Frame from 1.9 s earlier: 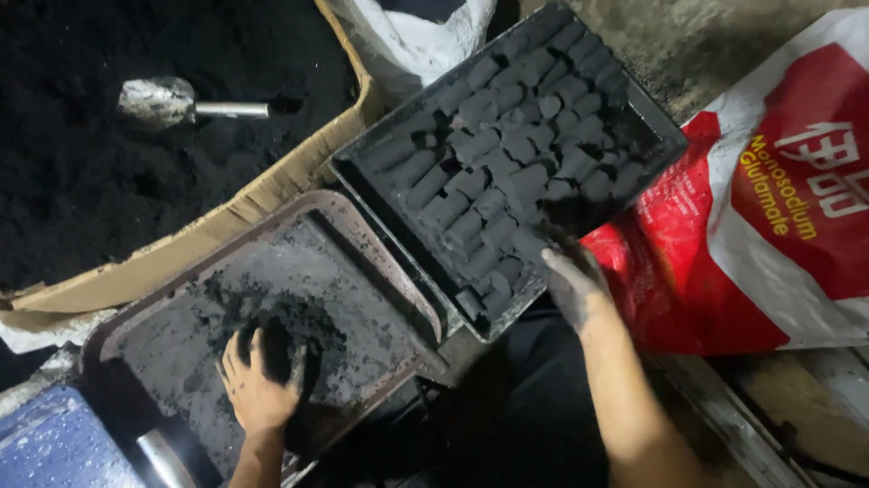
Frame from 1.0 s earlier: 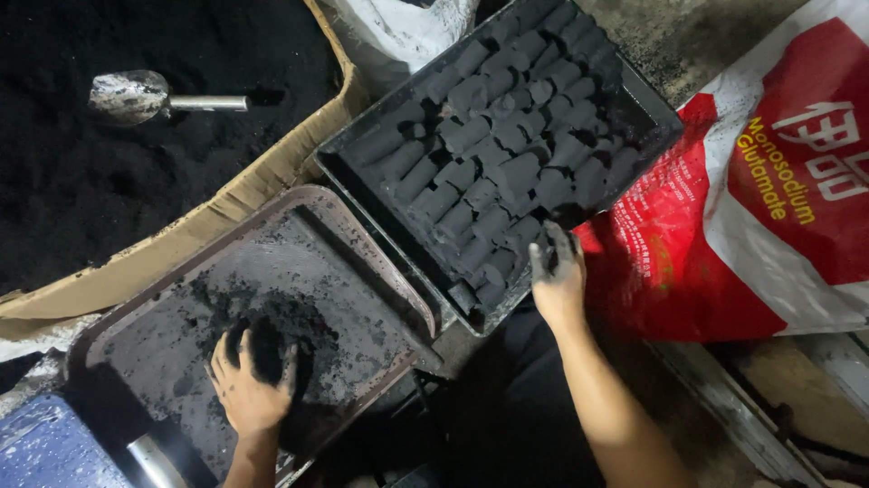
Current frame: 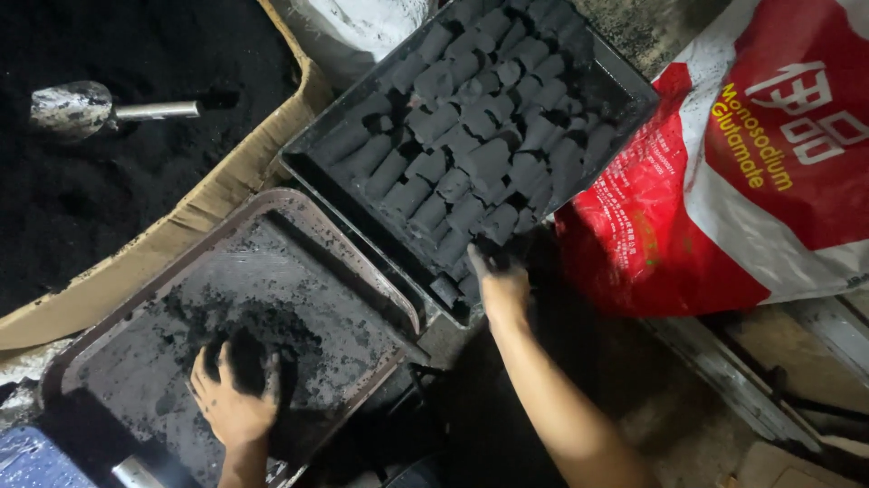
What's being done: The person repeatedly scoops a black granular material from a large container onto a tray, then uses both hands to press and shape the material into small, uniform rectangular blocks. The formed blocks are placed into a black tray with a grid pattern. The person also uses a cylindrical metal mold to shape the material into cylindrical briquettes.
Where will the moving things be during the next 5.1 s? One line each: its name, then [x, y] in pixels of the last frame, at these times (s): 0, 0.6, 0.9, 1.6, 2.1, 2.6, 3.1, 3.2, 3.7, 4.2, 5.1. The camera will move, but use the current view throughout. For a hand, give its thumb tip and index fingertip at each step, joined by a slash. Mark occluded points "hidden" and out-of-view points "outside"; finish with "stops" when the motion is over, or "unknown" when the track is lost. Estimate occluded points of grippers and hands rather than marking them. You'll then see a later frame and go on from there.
black charcoal briquette: [490, 258] [452, 301] [363, 387] hidden hidden hidden hidden hidden hidden hidden hidden
clump of damp black charcoal mixture: [255, 346] [251, 347] [254, 350] [219, 377] [213, 379] [209, 389] [210, 390] [215, 388] [217, 389] [227, 381] [207, 384]
left hand: [272, 360]/[226, 343] [271, 362]/[225, 343] [273, 365]/[228, 345] [209, 389]/[201, 360] [201, 390]/[204, 365] [168, 410]/[184, 375] [178, 402]/[179, 374] [209, 391]/[184, 372] [186, 404]/[179, 374] [235, 385]/[200, 358] [244, 416]/[171, 375]
right hand: [471, 249]/[480, 258] [470, 310]/[449, 280] [362, 423]/[346, 359] [229, 372]/[238, 341] [247, 376]/[228, 360] [240, 375]/[223, 360] [238, 368]/[217, 362] [245, 367]/[224, 361] [250, 362]/[220, 367] [286, 401]/[212, 341] [237, 398]/[193, 348]

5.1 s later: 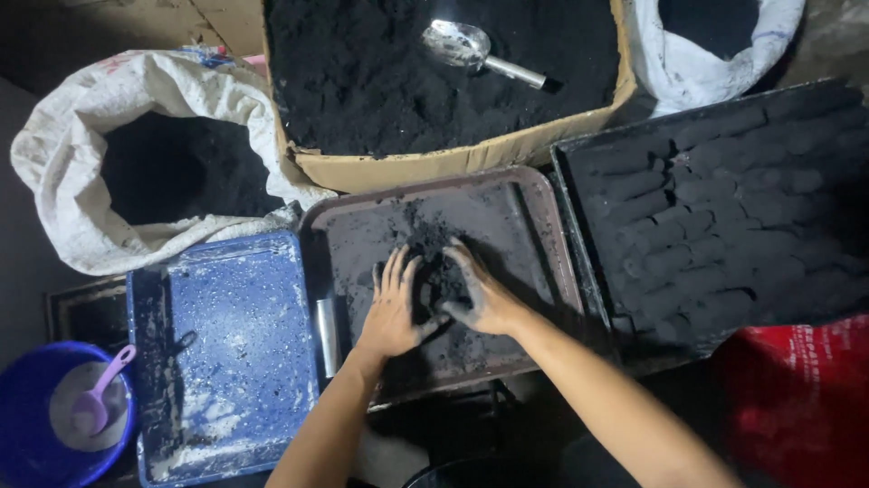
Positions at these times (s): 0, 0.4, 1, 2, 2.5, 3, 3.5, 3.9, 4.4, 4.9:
clump of damp black charcoal mixture: [436, 282] [422, 282] [424, 283] [432, 277] [428, 271] [432, 281] [425, 270] [426, 267] [432, 280] [435, 274]
left hand: [443, 322]/[419, 259] [420, 282]/[420, 258] [420, 315]/[416, 264] [427, 281]/[420, 254] [451, 302]/[416, 246] [428, 310]/[414, 251] [423, 250]/[425, 236] [423, 246]/[424, 239] [434, 283]/[419, 250] [446, 266]/[435, 250]
right hand: [448, 306]/[445, 250] [437, 310]/[417, 255] [434, 292]/[422, 253] [443, 286]/[433, 268] [425, 257]/[414, 242] [446, 294]/[472, 252] [417, 311]/[429, 259] [426, 282]/[425, 254] [438, 317]/[440, 257] [435, 310]/[441, 259]

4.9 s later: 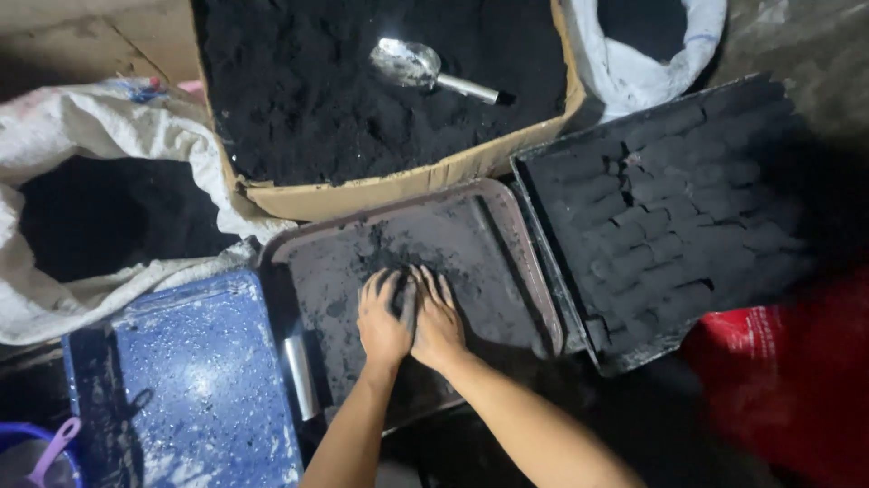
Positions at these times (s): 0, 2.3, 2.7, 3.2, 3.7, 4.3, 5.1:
clump of damp black charcoal mixture: [405, 298] [395, 281] [392, 285] [397, 285] [390, 280] [399, 288] [402, 289]
left hand: [415, 290]/[402, 274] [421, 306]/[411, 280] [410, 301]/[404, 281] [423, 295]/[408, 277] [416, 290]/[401, 278] [410, 304]/[401, 271] [402, 315]/[404, 289]
right hand: [409, 334]/[409, 282] [646, 329]/[659, 323] [629, 334]/[664, 326] [632, 330]/[663, 333] [632, 338]/[659, 338] [428, 317]/[420, 285] [426, 312]/[417, 292]

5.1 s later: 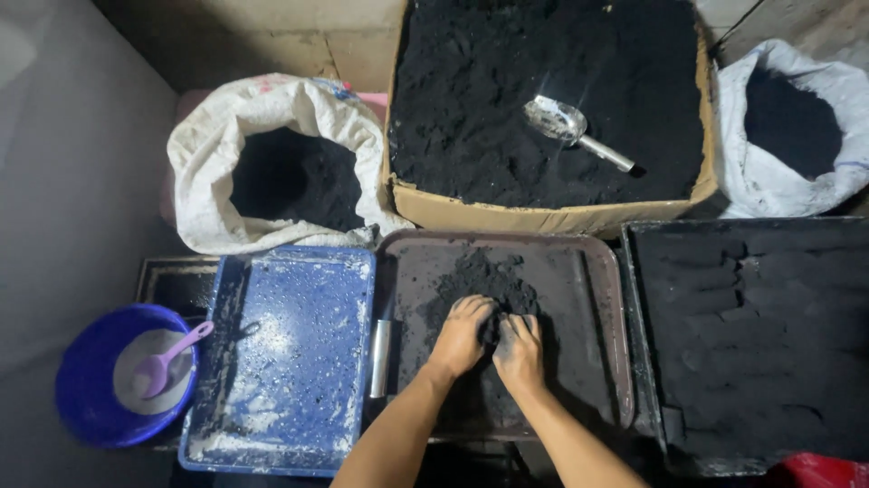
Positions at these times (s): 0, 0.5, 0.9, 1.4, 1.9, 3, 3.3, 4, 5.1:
clump of damp black charcoal mixture: [490, 312] [492, 307] [489, 314] [490, 315] [482, 307] [486, 317] [479, 309] [484, 317] [473, 322]
left hand: [487, 334]/[496, 311] [502, 329]/[486, 289] [484, 342]/[481, 315] [478, 342]/[482, 309] [507, 371]/[489, 299] [487, 298]/[490, 286] [474, 297]/[483, 294] [467, 275]/[467, 256] [457, 359]/[464, 305]
right hand: [502, 342]/[501, 320] [509, 320]/[511, 296] [491, 348]/[493, 304] [496, 331]/[494, 307] [503, 297]/[513, 264] [480, 370]/[486, 315] [477, 344]/[480, 315] [482, 261]/[485, 259] [495, 342]/[470, 300]

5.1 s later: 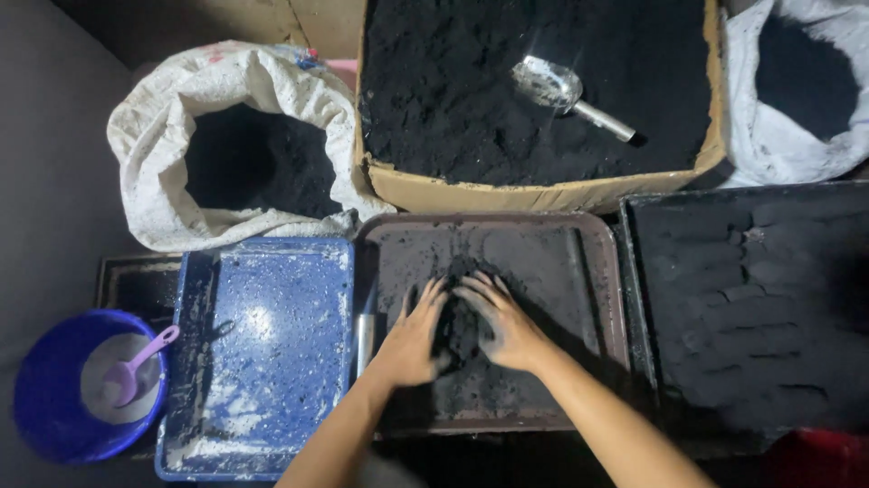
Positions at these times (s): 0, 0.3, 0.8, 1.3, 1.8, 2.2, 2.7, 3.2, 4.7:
clump of damp black charcoal mixture: [460, 316] [467, 315] [467, 313] [468, 311] [470, 323] [459, 304] [458, 306] [450, 296] [465, 306]
left hand: [445, 356]/[450, 297] [473, 370]/[462, 295] [456, 343]/[460, 303] [473, 314]/[473, 292] [480, 401]/[447, 323] [458, 316]/[450, 287] [455, 315]/[452, 295] [443, 312]/[431, 280] [490, 360]/[444, 287]
right hand: [485, 335]/[457, 292] [482, 312]/[481, 281] [487, 318]/[472, 302] [480, 305]/[470, 287] [508, 407]/[506, 335] [470, 348]/[458, 291] [466, 311]/[461, 293] [460, 319]/[461, 253] [487, 304]/[502, 277]

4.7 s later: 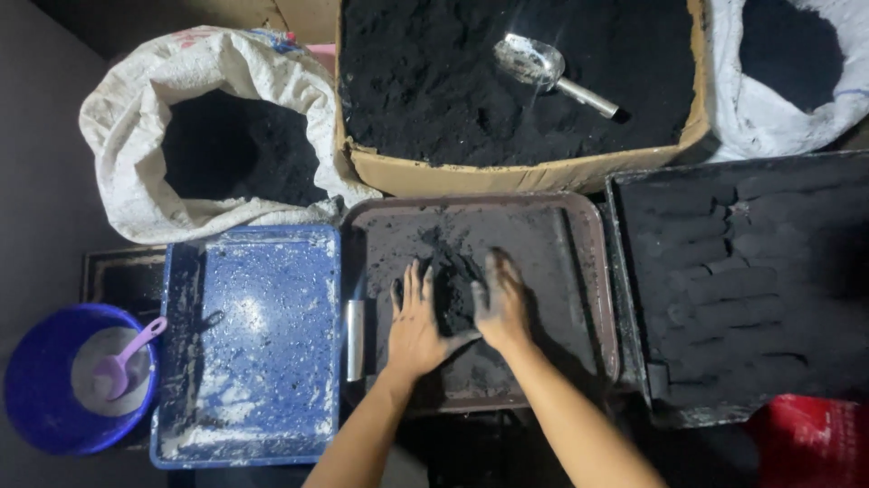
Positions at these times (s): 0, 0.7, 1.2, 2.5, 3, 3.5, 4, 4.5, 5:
clump of damp black charcoal mixture: [452, 287] [459, 284] [452, 291] [437, 296] [458, 295] [455, 295] [457, 288] [446, 291] [449, 282]
long dark rod: [578, 304] [578, 304] [578, 304] [578, 304] [578, 304] [597, 297] [598, 298] [573, 294] [573, 294]
left hand: [477, 339]/[430, 269] [453, 255]/[463, 238] [421, 286]/[418, 254] [467, 382]/[399, 325] [461, 351]/[423, 286] [466, 339]/[415, 286] [458, 332]/[417, 286] [450, 310]/[433, 271] [450, 274]/[441, 261]
right hand: [474, 285]/[488, 257] [469, 262]/[457, 240] [434, 255]/[422, 243] [462, 341]/[461, 279] [480, 332]/[497, 287] [545, 301]/[556, 270] [538, 254]/[551, 229] [454, 326]/[449, 273] [459, 326]/[453, 268]

